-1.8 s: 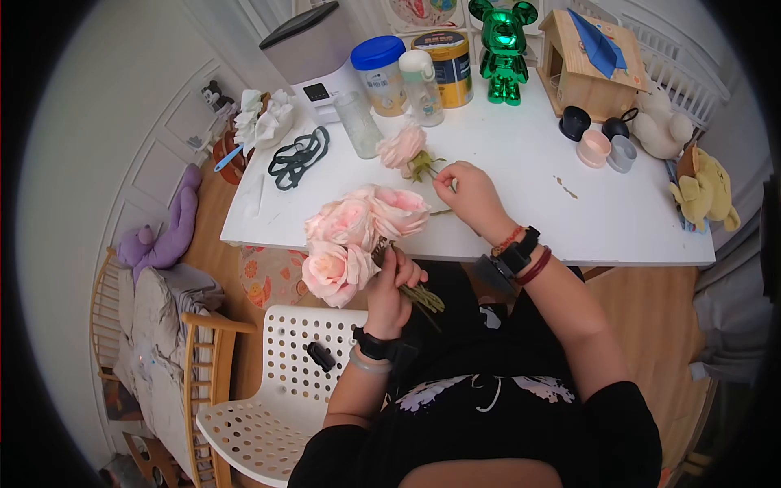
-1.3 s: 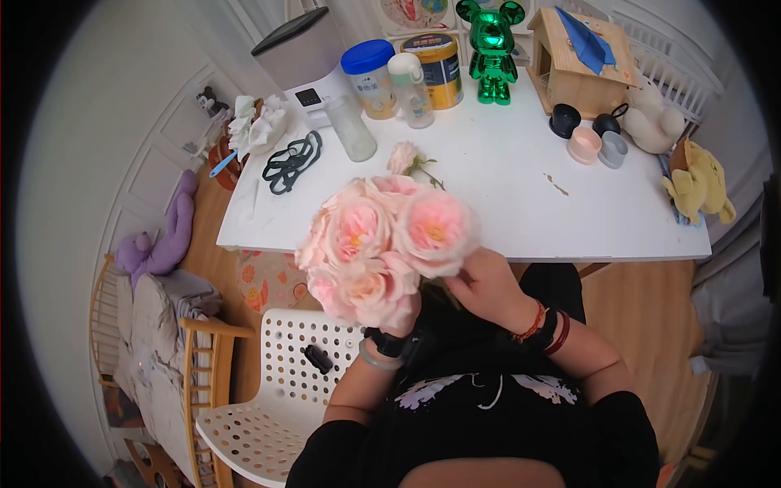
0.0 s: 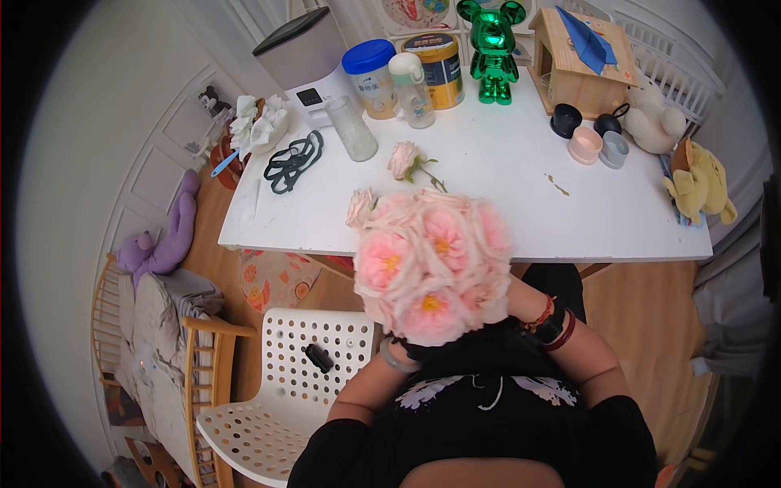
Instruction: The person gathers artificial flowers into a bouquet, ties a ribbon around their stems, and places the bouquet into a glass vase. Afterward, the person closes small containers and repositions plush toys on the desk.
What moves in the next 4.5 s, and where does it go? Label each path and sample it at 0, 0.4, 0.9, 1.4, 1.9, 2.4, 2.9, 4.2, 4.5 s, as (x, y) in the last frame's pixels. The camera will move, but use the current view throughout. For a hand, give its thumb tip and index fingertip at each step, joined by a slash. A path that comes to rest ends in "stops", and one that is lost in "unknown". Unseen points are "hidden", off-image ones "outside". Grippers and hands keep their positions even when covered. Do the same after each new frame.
bouquet of pink artificial roses: (432, 266) (461, 276) (471, 283) (472, 302) (425, 278) (349, 249) (347, 245) (401, 280) (412, 290)
pink artificial rose: (405, 160) (405, 160) (405, 160) (405, 160) (405, 160) (405, 160) (426, 136) (459, 261) (474, 291)
left hand: (436, 277)/(438, 257) (449, 278)/(453, 255) (449, 289)/(457, 261) (439, 301)/(450, 267) (387, 280)/(396, 256) (387, 248)/(400, 265) (379, 242)/(399, 258) (409, 281)/(414, 256) (400, 285)/(402, 263)

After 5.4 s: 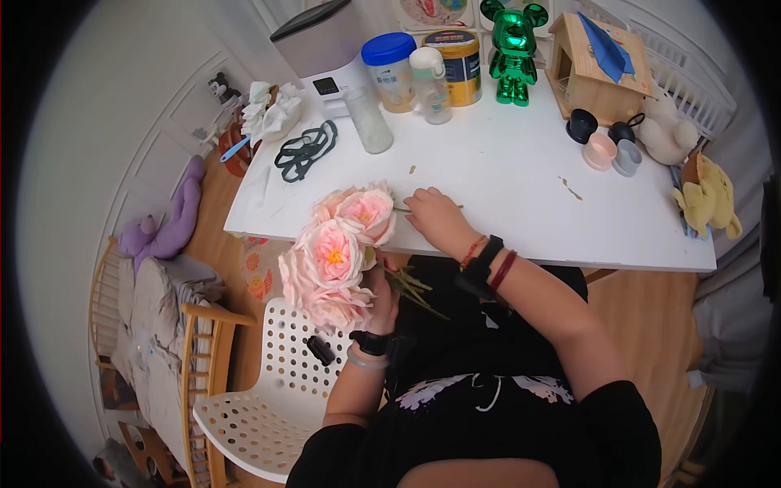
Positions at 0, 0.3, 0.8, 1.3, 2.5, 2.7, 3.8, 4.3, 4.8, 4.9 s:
bouquet of pink artificial roses: (338, 259) (339, 255) (375, 244) (391, 251) (399, 251) (396, 247) (411, 250) (420, 250) (403, 239) (408, 239)
pink artificial rose: hidden hidden hidden hidden hidden hidden hidden (466, 256) (567, 253) (563, 245)
left hand: (373, 251)/(381, 260) (379, 240)/(387, 245) (410, 248)/(404, 232) (401, 268)/(416, 244) (438, 277)/(425, 247) (440, 273)/(426, 246) (389, 267)/(415, 250) (385, 265)/(418, 242) (453, 255)/(449, 246) (456, 256)/(454, 250)
right hand: (413, 218)/(413, 212) (423, 216)/(426, 216) (438, 268)/(435, 249) (440, 274)/(438, 248) (449, 271)/(442, 253) (446, 279)/(442, 262) (473, 265)/(470, 229) (454, 280)/(458, 235) (507, 259)/(508, 229) (498, 252)/(507, 214)

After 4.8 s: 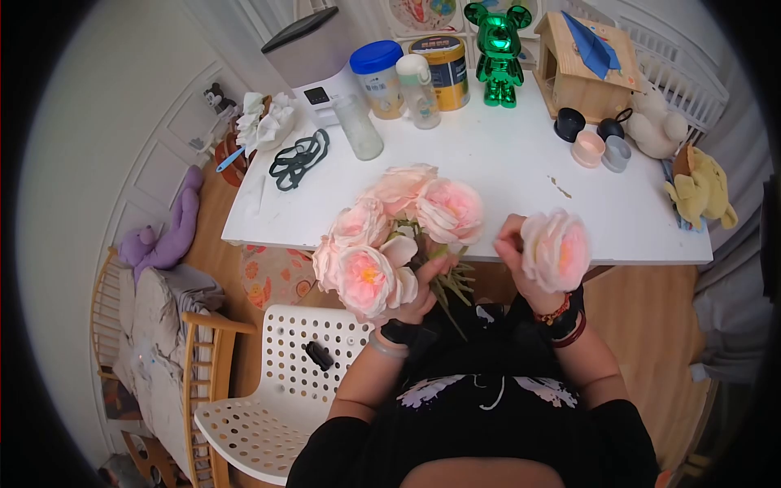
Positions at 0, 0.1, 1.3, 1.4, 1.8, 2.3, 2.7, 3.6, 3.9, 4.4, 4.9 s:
bouquet of pink artificial roses: (390, 242) (396, 242) (374, 235) (377, 237) (402, 274) (420, 311) (435, 302) (457, 300) (463, 297) (456, 285) (462, 277)
pink artificial rose: (554, 250) (548, 242) (508, 221) (505, 239) (521, 284) (564, 252) (542, 293) hidden hidden hidden hidden
left hand: (440, 256)/(437, 247) (444, 256)/(442, 250) (409, 237)/(418, 251) (412, 243)/(427, 252) (431, 259)/(416, 228) (430, 261)/(420, 231) (435, 267)/(428, 234) (439, 277)/(437, 244) (443, 280)/(443, 248) (440, 286)/(443, 254) (442, 292)/(448, 261)
right hand: (494, 258)/(494, 229) (484, 251)/(491, 214) (494, 251)/(485, 235) (491, 254)/(482, 234) (480, 297)/(482, 281) (548, 227)/(539, 221) (504, 308)/(502, 274) (508, 280)/(499, 228) (520, 308)/(506, 227) (494, 306)/(485, 238) (459, 347)/(433, 302)

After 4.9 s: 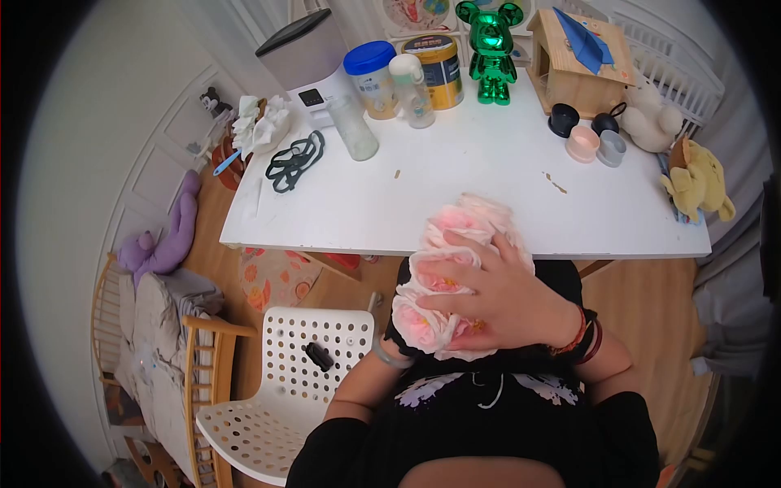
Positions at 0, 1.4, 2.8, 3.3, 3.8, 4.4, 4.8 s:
bouquet of pink artificial roses: (458, 274) (481, 309) (494, 290) (528, 258) (516, 274) (497, 296) (489, 287)
left hand: (438, 290)/(444, 258) (438, 307)/(450, 277) (486, 310)/(479, 257) (486, 322)/(503, 265) (483, 313)/(482, 224) (488, 362)/(499, 248) (512, 355)/(547, 285)
right hand: (455, 343)/(428, 299) (528, 275)/(499, 224) unknown

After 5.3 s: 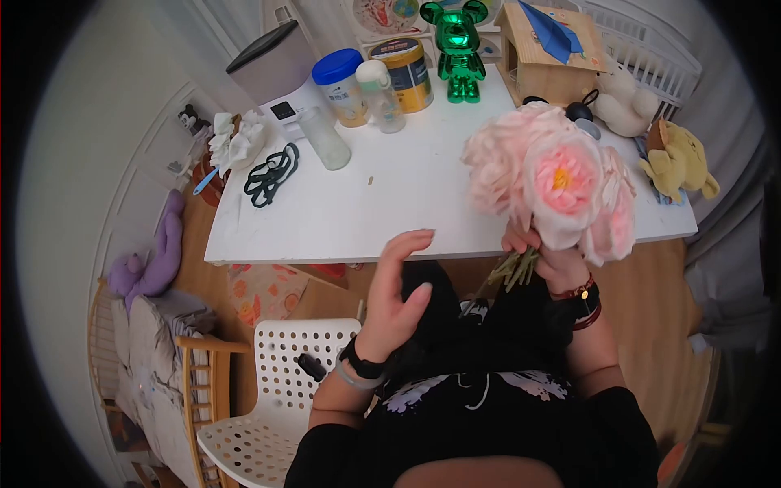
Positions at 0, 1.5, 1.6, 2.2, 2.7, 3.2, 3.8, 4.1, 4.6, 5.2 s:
bouquet of pink artificial roses: (549, 185) (512, 230) (513, 233) (545, 245) (477, 314) (464, 314) (469, 312) (467, 309) (458, 278) (549, 192)
left hand: (430, 291)/(425, 242) (440, 261)/(476, 254) (434, 257)/(469, 250) (388, 300)/(418, 281) unknown
right hand: (535, 205)/(518, 213) (492, 259)/(483, 242) (493, 261)/(483, 242) (489, 278)/(481, 252) (483, 301)/(477, 266) (479, 307)/(477, 265) (500, 280)/(494, 245) (515, 267)/(507, 235) (531, 242)/(518, 217) (522, 205)/(520, 214)

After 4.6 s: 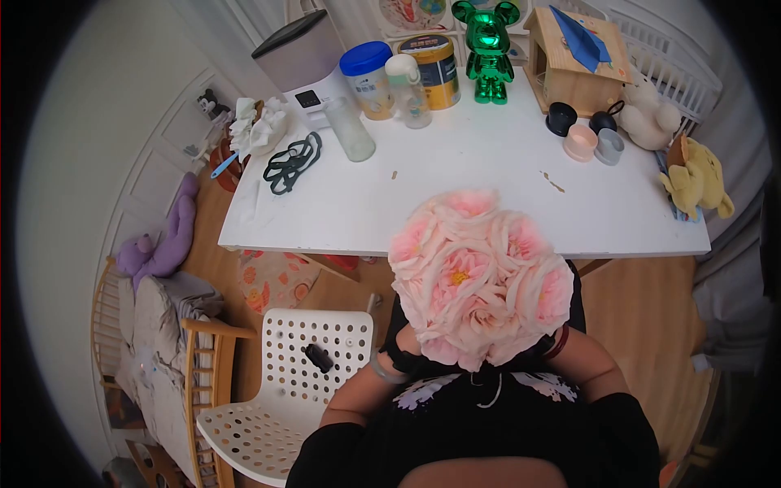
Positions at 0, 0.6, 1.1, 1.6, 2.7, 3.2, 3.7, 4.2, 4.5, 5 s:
bouquet of pink artificial roses: (481, 278) (573, 199) (560, 203) (562, 201) (566, 204) (571, 222) (552, 226) (549, 214) (544, 214) (536, 226)
dark green ribbon: (292, 163) (292, 163) (295, 155) (275, 182) (580, 284) (533, 279) (527, 286) (524, 277) (525, 277) (514, 285)
right hand: (555, 248)/(544, 222) (546, 210)/(543, 219) (534, 216)/(534, 226) (536, 210)/(535, 223) (542, 217)/(544, 237) (604, 239)/(583, 210) (569, 244)/(551, 212) (532, 234)/(522, 233) (520, 240)/(513, 241) (521, 268)/(525, 223)

